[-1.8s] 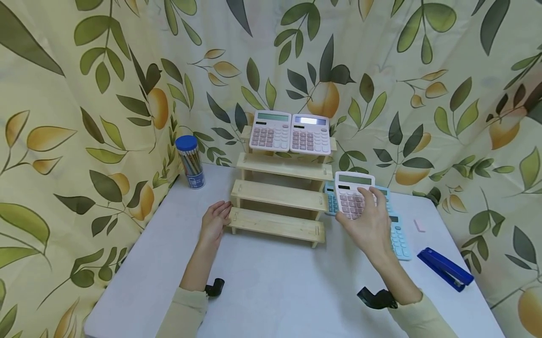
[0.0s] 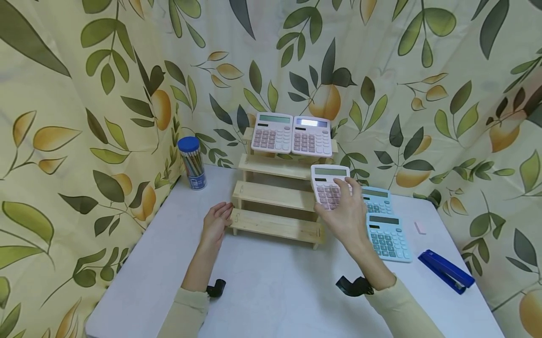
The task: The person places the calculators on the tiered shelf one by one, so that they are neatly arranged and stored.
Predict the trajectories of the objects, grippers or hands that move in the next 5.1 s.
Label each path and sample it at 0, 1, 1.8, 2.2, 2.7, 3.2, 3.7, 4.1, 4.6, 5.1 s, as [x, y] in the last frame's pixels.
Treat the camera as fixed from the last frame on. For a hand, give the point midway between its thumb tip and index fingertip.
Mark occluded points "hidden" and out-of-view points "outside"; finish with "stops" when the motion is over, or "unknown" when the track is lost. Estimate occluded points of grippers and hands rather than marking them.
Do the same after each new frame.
pink calculator: [331, 187] [315, 181] [302, 177] [296, 175] [288, 173] [280, 172] [274, 170] [269, 168] [264, 167] [263, 167]
right hand: [336, 192] [320, 185] [306, 181] [299, 180] [290, 177] [282, 175] [273, 172] [267, 171] stops

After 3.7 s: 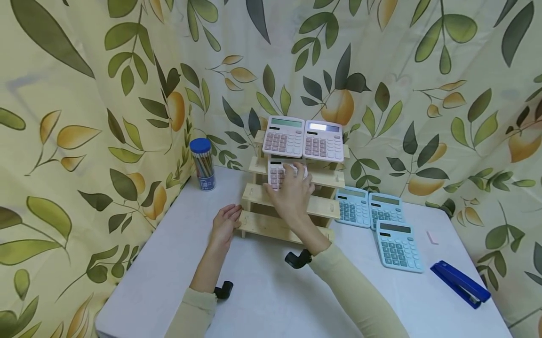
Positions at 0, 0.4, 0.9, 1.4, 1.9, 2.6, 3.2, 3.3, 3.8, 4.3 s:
pink calculator: [285, 174] [279, 171] [275, 170] stops
right hand: [284, 175] [278, 175] [277, 175] [278, 175] [288, 180] [315, 190] [339, 199] [345, 201] [365, 209] [385, 218]

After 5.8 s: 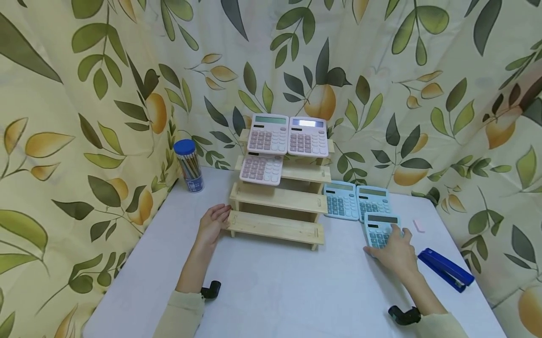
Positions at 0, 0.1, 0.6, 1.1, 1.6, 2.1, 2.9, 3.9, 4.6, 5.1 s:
light blue calculator: [385, 235] [385, 235] [386, 234] [383, 225] [381, 218] [379, 213] [362, 203] [341, 191] [329, 186] [320, 183]
right hand: [390, 237] [390, 237] [394, 237] [395, 229] [394, 223] [390, 219] [369, 211] [346, 201] [332, 195] [323, 191]

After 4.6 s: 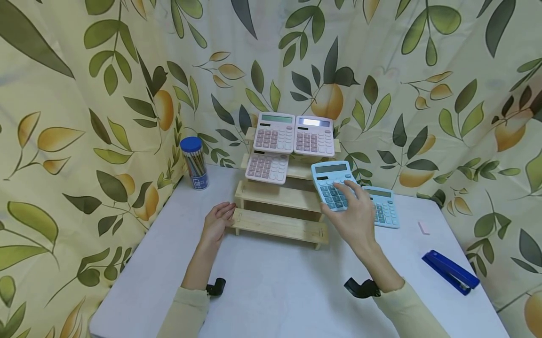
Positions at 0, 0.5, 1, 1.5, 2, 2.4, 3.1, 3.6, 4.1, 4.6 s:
light blue calculator: [335, 186] [326, 183] [317, 179] [312, 175] [310, 173] stops
right hand: [338, 195] [328, 191] [319, 186] [313, 179] [311, 176] [310, 178] [310, 177] [320, 180] [348, 182] [363, 196]

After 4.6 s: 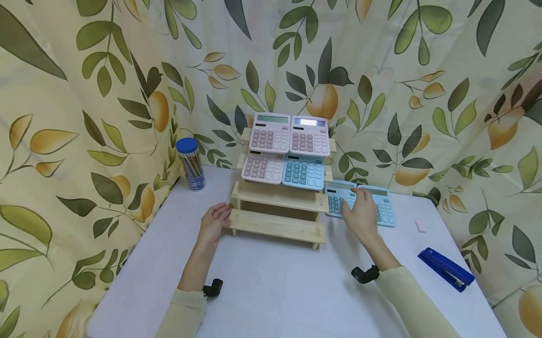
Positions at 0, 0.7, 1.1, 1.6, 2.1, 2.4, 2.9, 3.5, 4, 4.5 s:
light blue calculator: [341, 199] [341, 199] [340, 199] [341, 199] [339, 200] [340, 200] [339, 200] [343, 197] [350, 196] [355, 198]
right hand: [359, 195] [351, 205] [347, 205] [346, 203] [345, 203] [346, 203] [344, 202] [347, 202] [354, 201] [359, 202]

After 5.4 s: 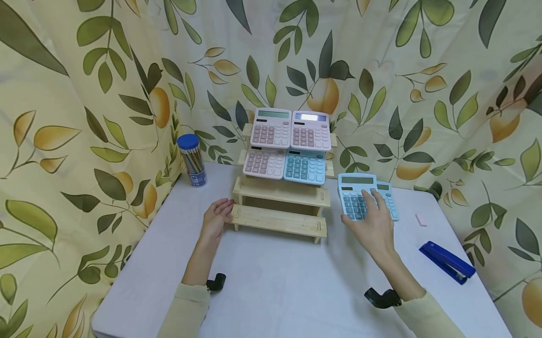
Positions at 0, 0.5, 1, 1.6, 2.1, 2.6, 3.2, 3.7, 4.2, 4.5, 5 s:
light blue calculator: [358, 197] [356, 201] [350, 206] [343, 208] [336, 210] [327, 210] [315, 207] [302, 203] [289, 199] [283, 197] [273, 194]
right hand: [363, 203] [364, 207] [358, 213] [352, 215] [345, 216] [337, 216] [321, 212] [309, 210] [296, 206] [288, 203] [278, 200]

